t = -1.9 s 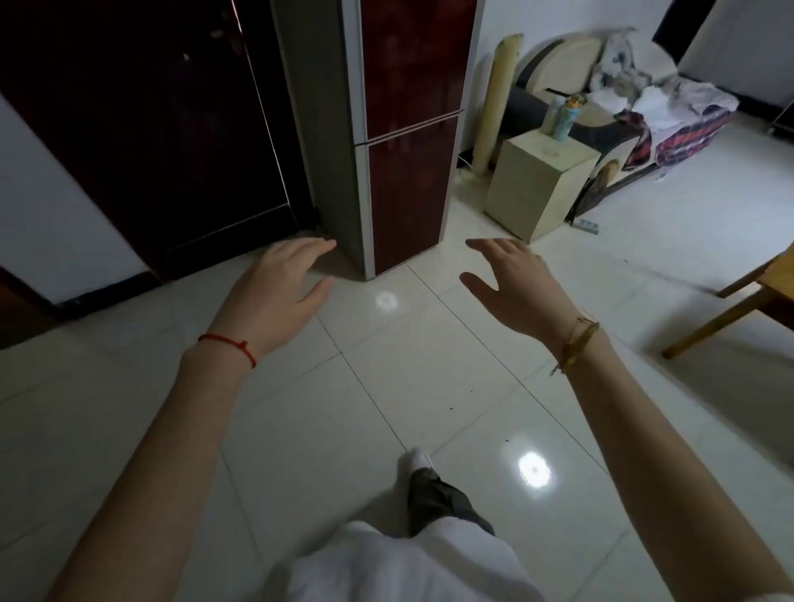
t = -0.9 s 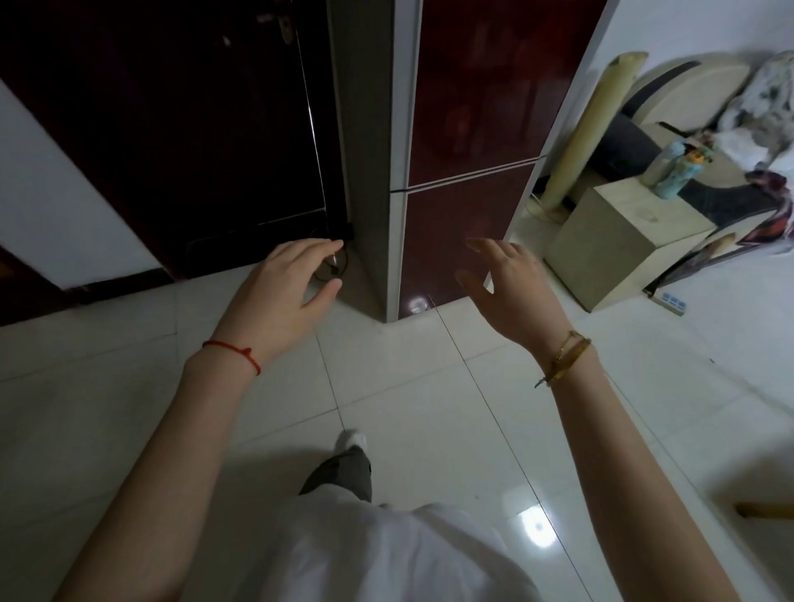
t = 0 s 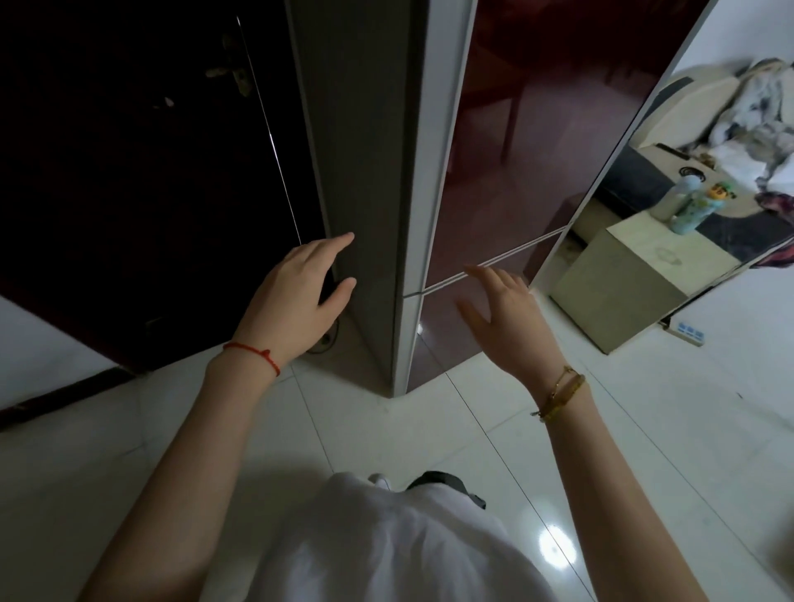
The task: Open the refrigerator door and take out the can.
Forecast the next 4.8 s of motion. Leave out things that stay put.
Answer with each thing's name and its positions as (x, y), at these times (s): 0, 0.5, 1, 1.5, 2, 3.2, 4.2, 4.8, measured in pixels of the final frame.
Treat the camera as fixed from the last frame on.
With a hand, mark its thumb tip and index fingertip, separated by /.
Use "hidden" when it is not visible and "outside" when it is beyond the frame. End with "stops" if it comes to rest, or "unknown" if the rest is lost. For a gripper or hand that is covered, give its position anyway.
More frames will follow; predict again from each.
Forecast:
dark red upper refrigerator door: (546, 134) (546, 134) (562, 113) (569, 109) (599, 140) (762, 194) (749, 137) (741, 98)
left hand: (353, 275)/(351, 227) (401, 196)/(390, 155) (411, 174)/(406, 134) (422, 191)/(428, 151) (517, 231)/(537, 218) (696, 244)/(770, 173) outside outside
right hand: (460, 300)/(467, 266) (449, 241)/(465, 207) (426, 208)/(452, 171) (438, 215)/(470, 182) (538, 245)/(585, 224) outside outside outside

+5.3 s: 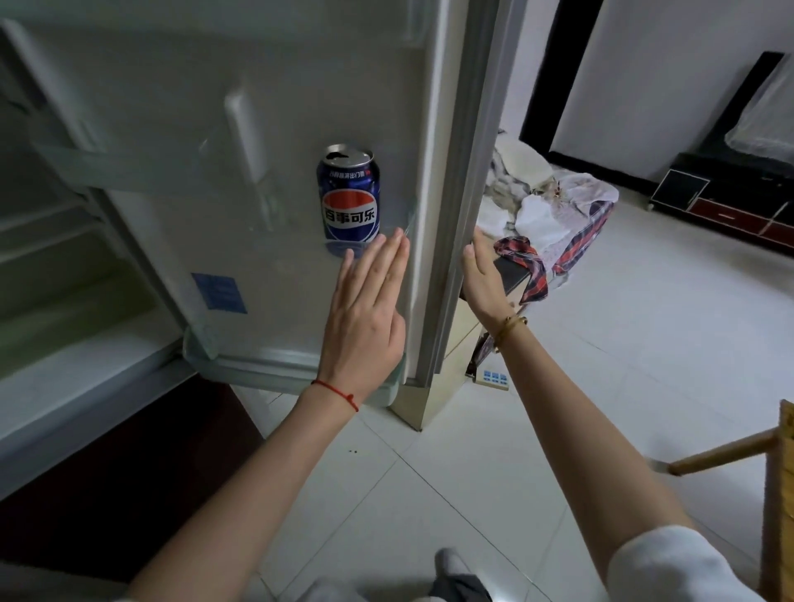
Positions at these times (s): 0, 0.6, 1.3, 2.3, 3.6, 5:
dark red upper refrigerator door: (298, 192) (330, 181) (338, 147) (357, 147) (316, 368) outside
blue Pepsi can: (349, 199) (349, 199) (282, 203) (267, 181) (126, 493) outside
left hand: (387, 302)/(398, 238) (423, 259)/(422, 201) (396, 167)/(331, 141) (449, 140)/(410, 109) outside unknown
right hand: (467, 247)/(468, 224) (467, 214)/(462, 198) (464, 194)/(452, 185) (472, 206)/(458, 198) (381, 428)/(369, 404) outside

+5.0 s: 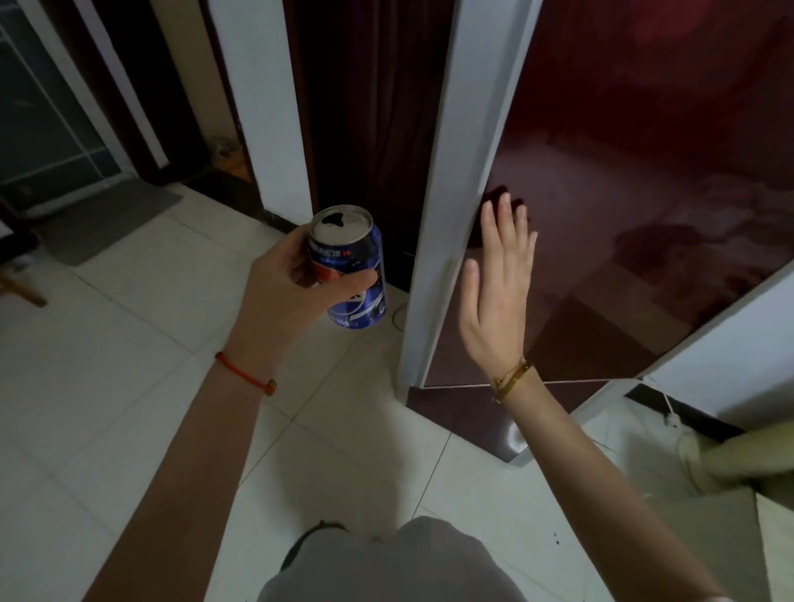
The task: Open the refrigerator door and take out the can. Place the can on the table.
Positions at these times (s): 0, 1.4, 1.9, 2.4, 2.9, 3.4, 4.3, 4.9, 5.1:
dark red upper refrigerator door: (608, 186) (548, 111) (544, 134) (544, 134) (544, 134) (544, 134) hidden hidden hidden
blue Pepsi can: (347, 267) (389, 138) (424, 164) (462, 217) (504, 323) outside hidden hidden hidden
left hand: (367, 282)/(346, 230) (397, 155)/(400, 126) (428, 183)/(436, 154) (461, 236)/(481, 210) (479, 334)/(527, 315) outside unknown
right hand: (478, 255)/(497, 208) (470, 148)/(485, 127) (463, 217)/(451, 222) (478, 278)/(461, 272) (503, 389)/(491, 364) outside unknown

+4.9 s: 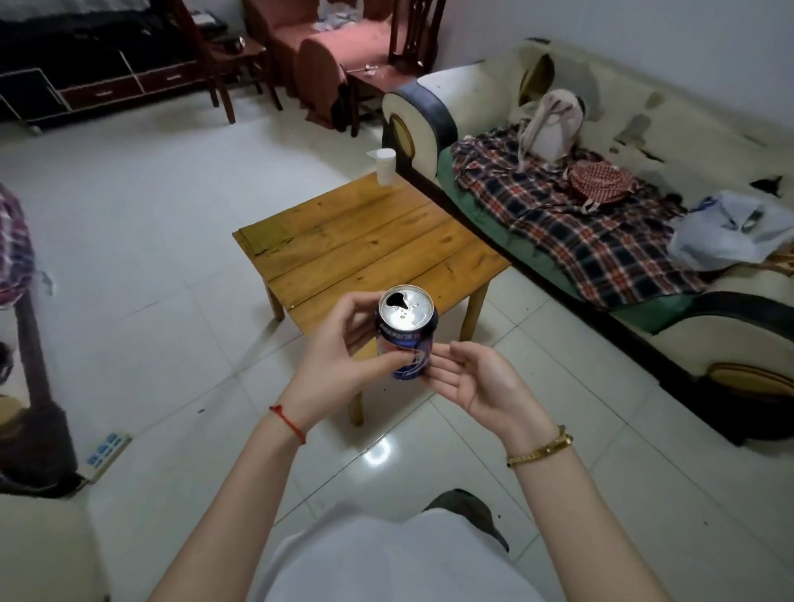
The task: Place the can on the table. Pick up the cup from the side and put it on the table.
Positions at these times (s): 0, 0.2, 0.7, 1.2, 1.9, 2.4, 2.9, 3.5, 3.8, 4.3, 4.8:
blue Pepsi can: (406, 330) (430, 277) (495, 170) (471, 141) (421, 136) (411, 173) (410, 217) (411, 229) stops
left hand: (412, 360)/(391, 301) (437, 304)/(418, 255) (501, 192)/(480, 160) (480, 157)/(456, 133) (428, 149)/(407, 134) (421, 183)/(399, 175) (419, 226)/(400, 218) (420, 239)/(401, 228) (415, 243)/(396, 233) (406, 215)/(391, 205) (422, 206)/(399, 197)
right hand: (445, 350)/(418, 352) (462, 304)/(439, 306) (507, 199)/(488, 210) (478, 170)/(464, 181) (428, 156)/(422, 166) (423, 196)/(418, 194) (421, 235)/(417, 231) (425, 243)/(419, 241) (432, 238)/(427, 233) (436, 196)/(430, 192) (437, 189)/(422, 180)

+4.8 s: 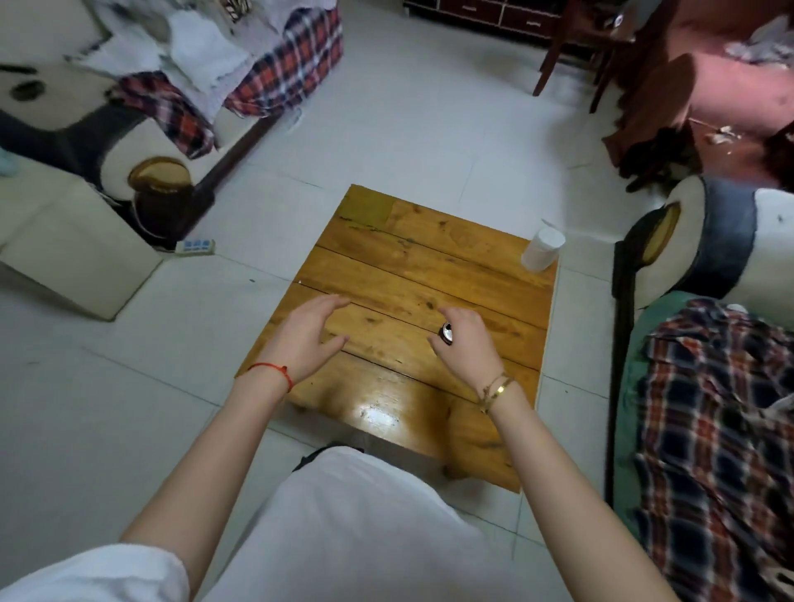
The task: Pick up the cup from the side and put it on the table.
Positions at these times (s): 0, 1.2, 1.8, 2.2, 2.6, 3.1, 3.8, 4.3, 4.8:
left hand: (349, 335)/(348, 298) outside outside outside outside outside outside outside outside
right hand: (429, 333)/(439, 306) outside outside outside outside outside outside outside outside

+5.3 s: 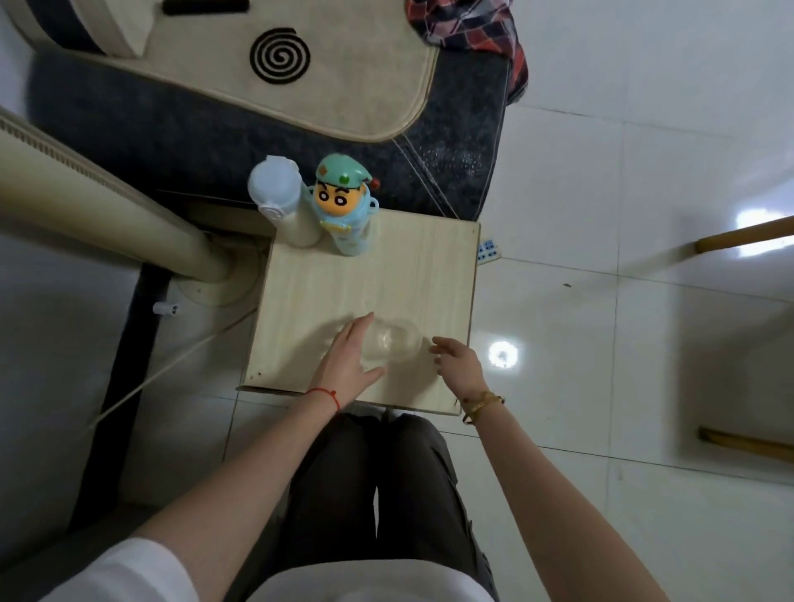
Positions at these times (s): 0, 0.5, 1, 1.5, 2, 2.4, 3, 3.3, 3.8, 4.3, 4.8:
clear plastic cup: (392, 340) (403, 336) (402, 294) (432, 288) (729, 379) outside hidden hidden hidden outside outside
left hand: (386, 369)/(371, 313) (419, 357)/(399, 318) (418, 337)/(396, 266) (448, 367)/(435, 232) outside unknown
right hand: (444, 363)/(432, 346) (435, 355)/(418, 346) (453, 340)/(424, 327) (517, 377)/(463, 349) outside/(756, 499) outside unknown

